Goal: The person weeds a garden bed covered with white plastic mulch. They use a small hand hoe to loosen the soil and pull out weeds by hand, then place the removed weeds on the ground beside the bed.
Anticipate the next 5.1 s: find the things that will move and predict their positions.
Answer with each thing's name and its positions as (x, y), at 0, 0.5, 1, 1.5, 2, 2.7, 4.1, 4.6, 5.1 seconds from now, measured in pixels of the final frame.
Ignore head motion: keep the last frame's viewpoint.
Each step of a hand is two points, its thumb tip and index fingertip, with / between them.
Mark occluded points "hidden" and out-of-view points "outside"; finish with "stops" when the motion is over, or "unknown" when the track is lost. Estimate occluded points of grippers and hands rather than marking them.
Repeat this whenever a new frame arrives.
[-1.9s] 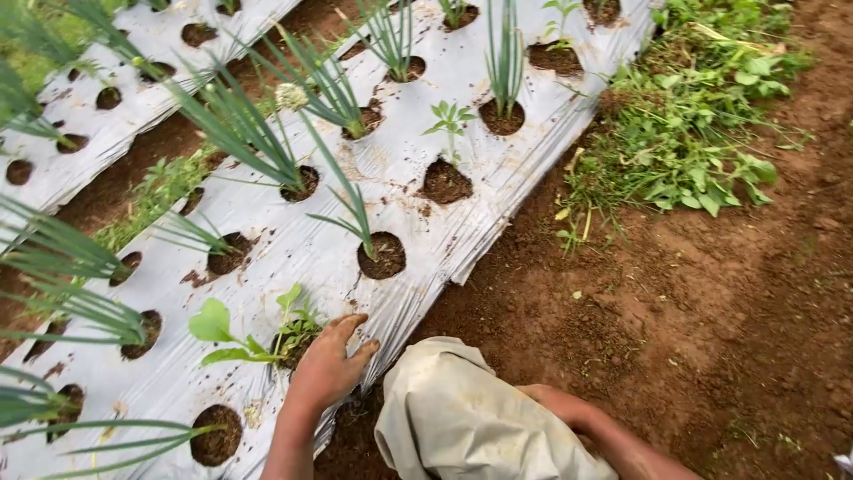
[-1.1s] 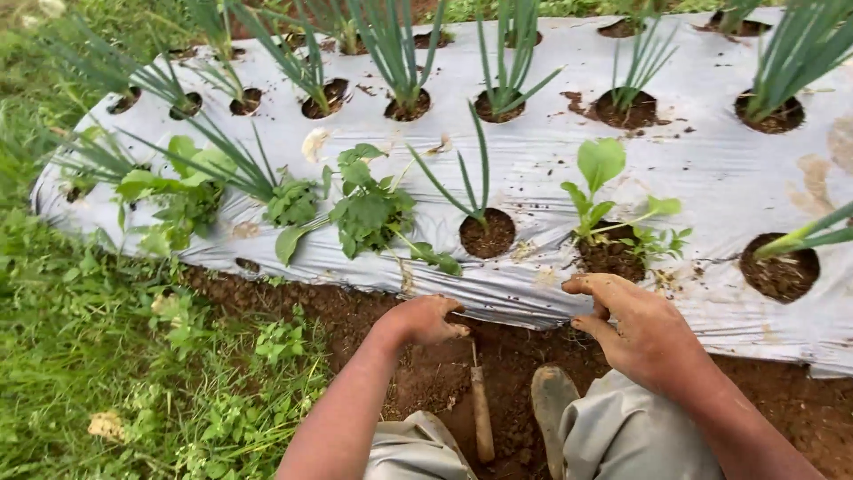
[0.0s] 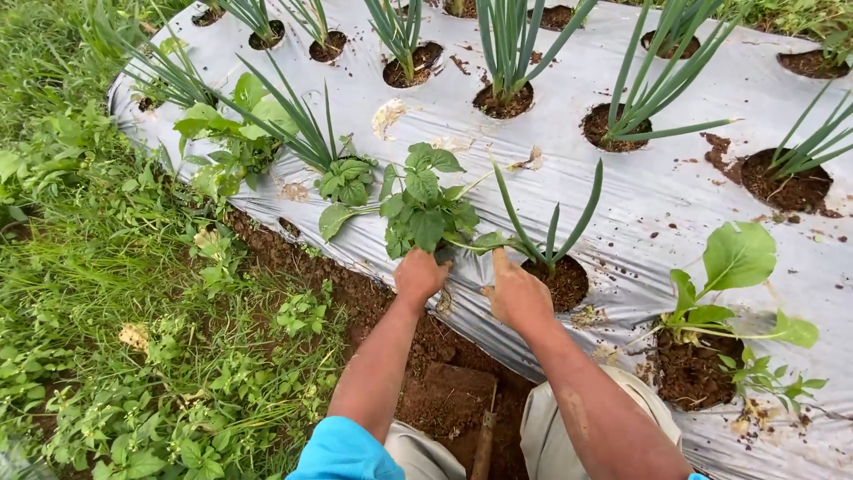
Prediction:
large leafy weed bunch with roots: (424, 208) (424, 208) (424, 208) (424, 208) (424, 208) (439, 204) (341, 176) (372, 194) (371, 203)
left hand: (450, 268)/(432, 266) (435, 252)/(424, 258) (343, 248)/(336, 248) (415, 275)/(402, 264) (381, 228)/(384, 217) (416, 259)/(408, 235) (401, 233)/(398, 217) (407, 248)/(400, 231) (412, 259)/(404, 245)
right hand: (488, 291)/(498, 254) (490, 289)/(501, 256) (482, 296)/(496, 253) (456, 279)/(475, 240) (455, 266)/(480, 228) (472, 222)/(469, 221) (474, 232)/(480, 227) (470, 240)/(476, 234) (463, 244)/(470, 235)

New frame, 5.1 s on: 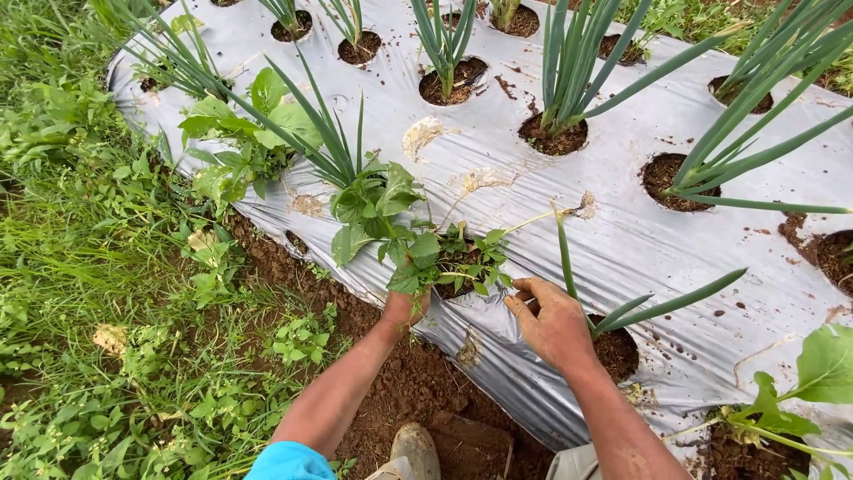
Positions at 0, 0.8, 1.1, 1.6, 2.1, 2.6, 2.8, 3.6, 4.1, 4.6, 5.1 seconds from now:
large leafy weed bunch with roots: (393, 224) (403, 244) (420, 253) (510, 321) (436, 182) (466, 175) (466, 178) (434, 190) (492, 205) (511, 218) (521, 212)
left hand: (430, 288)/(423, 272) (449, 309)/(439, 281) (456, 319)/(433, 286) (482, 335)/(463, 327) (416, 250)/(410, 217) (440, 246)/(437, 243) (440, 254)/(440, 253) (443, 248)/(436, 258) (434, 260)/(456, 239) (444, 254)/(474, 253) (448, 243)/(474, 236)
right hand: (509, 298)/(516, 286) (502, 302)/(508, 293) (502, 304)/(508, 292) (518, 303)/(523, 286) (520, 302)/(527, 289) (525, 304)/(532, 291) (526, 304)/(532, 292) (526, 305)/(533, 292) (523, 304)/(530, 289) (522, 302)/(530, 288) (520, 297)/(528, 282)

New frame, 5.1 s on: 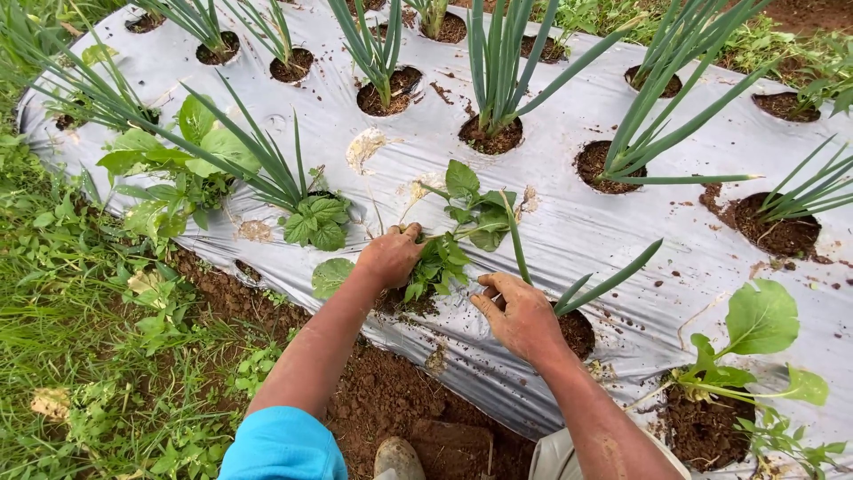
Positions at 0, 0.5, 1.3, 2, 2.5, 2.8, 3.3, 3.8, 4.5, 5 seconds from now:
large leafy weed bunch with roots: (468, 215) (443, 199) (418, 199) (403, 208) (421, 212) (411, 229) (368, 213) (370, 222) (430, 205) (405, 197)
left hand: (401, 254)/(426, 243) (391, 269)/(397, 243) (414, 283)/(403, 237) (410, 257)/(386, 257) (401, 283)/(401, 254) (395, 301)/(393, 272) (395, 298)/(383, 285) (400, 283)/(372, 275) (411, 304)/(399, 256) (386, 281)/(371, 259)

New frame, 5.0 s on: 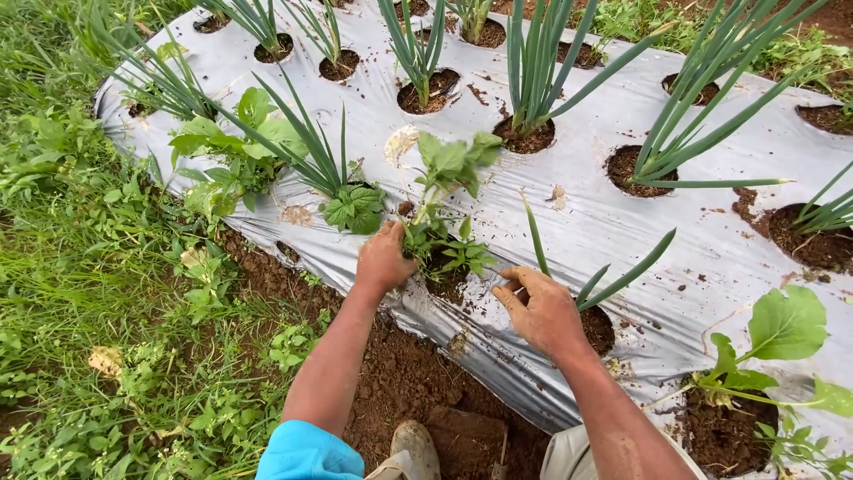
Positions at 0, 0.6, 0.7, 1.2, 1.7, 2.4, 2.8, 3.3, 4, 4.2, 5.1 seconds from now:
large leafy weed bunch with roots: (439, 191) (408, 228) (402, 217) (534, 203) outside outside outside hidden hidden hidden hidden
left hand: (416, 269)/(403, 247) (429, 282)/(403, 266) (429, 266)/(394, 258) (622, 317)/(514, 248) outside outside outside outside (423, 289)/(432, 262) (428, 264)/(459, 231) (400, 226)/(403, 224)
right hand: (497, 291)/(502, 280) (493, 299)/(501, 284) (498, 303)/(504, 285) (618, 402)/(625, 319) unknown

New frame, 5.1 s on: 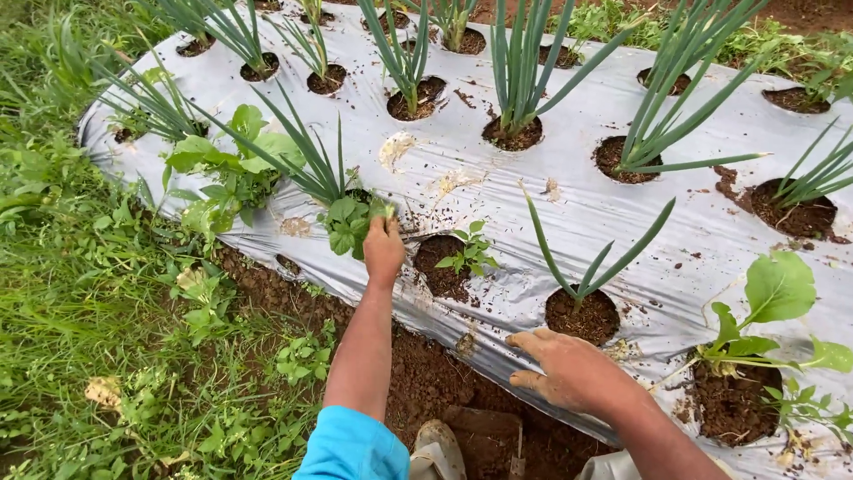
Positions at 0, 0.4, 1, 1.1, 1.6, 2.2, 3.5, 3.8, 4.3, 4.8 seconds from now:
small broad-leaved weed: (349, 224) (352, 218) (359, 211) (356, 208) (348, 207) (279, 262) (309, 237) (311, 234) (282, 256) (309, 214)
left hand: (394, 223)/(396, 222) (388, 252)/(368, 248) (372, 237)/(365, 243) (367, 239)/(365, 241) (357, 245)/(353, 237) (302, 255)/(308, 261) (347, 240)/(358, 252) (345, 243)/(353, 255) (317, 262)/(316, 270) (345, 238)/(330, 237)
right hand: (511, 380)/(509, 338) (491, 371)/(487, 332) (449, 371)/(444, 342) (446, 370)/(443, 341) (404, 330)/(401, 311) (374, 229)/(378, 217) (372, 211)/(369, 180) (369, 194)/(373, 200) (363, 195)/(365, 189) (360, 192)/(367, 189)

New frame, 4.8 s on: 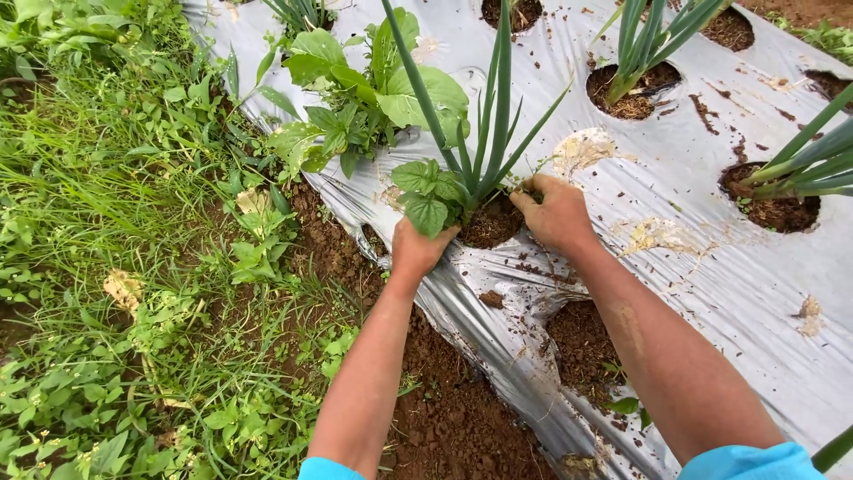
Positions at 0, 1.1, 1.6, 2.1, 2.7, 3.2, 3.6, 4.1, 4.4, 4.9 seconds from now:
small broad-leaved weed: (429, 195) (421, 201) (465, 206) (435, 206) (401, 216) (399, 225) (406, 187) (427, 186) (409, 195) (403, 258)
left hand: (458, 239)/(436, 226) (439, 217)/(431, 197) (447, 212)/(439, 208) (452, 226)/(451, 213) (443, 256)/(432, 248) (427, 254)/(415, 247) (437, 217)/(422, 215) (447, 232)/(441, 223) (435, 235)/(427, 221) (449, 264)/(440, 248)
right hand: (513, 197)/(519, 193) (519, 201)/(524, 194) (524, 201)/(528, 194) (523, 200)/(526, 194) (519, 199)/(526, 192) (512, 199)/(509, 191) (515, 222)/(520, 216) (521, 224)/(525, 215) stops

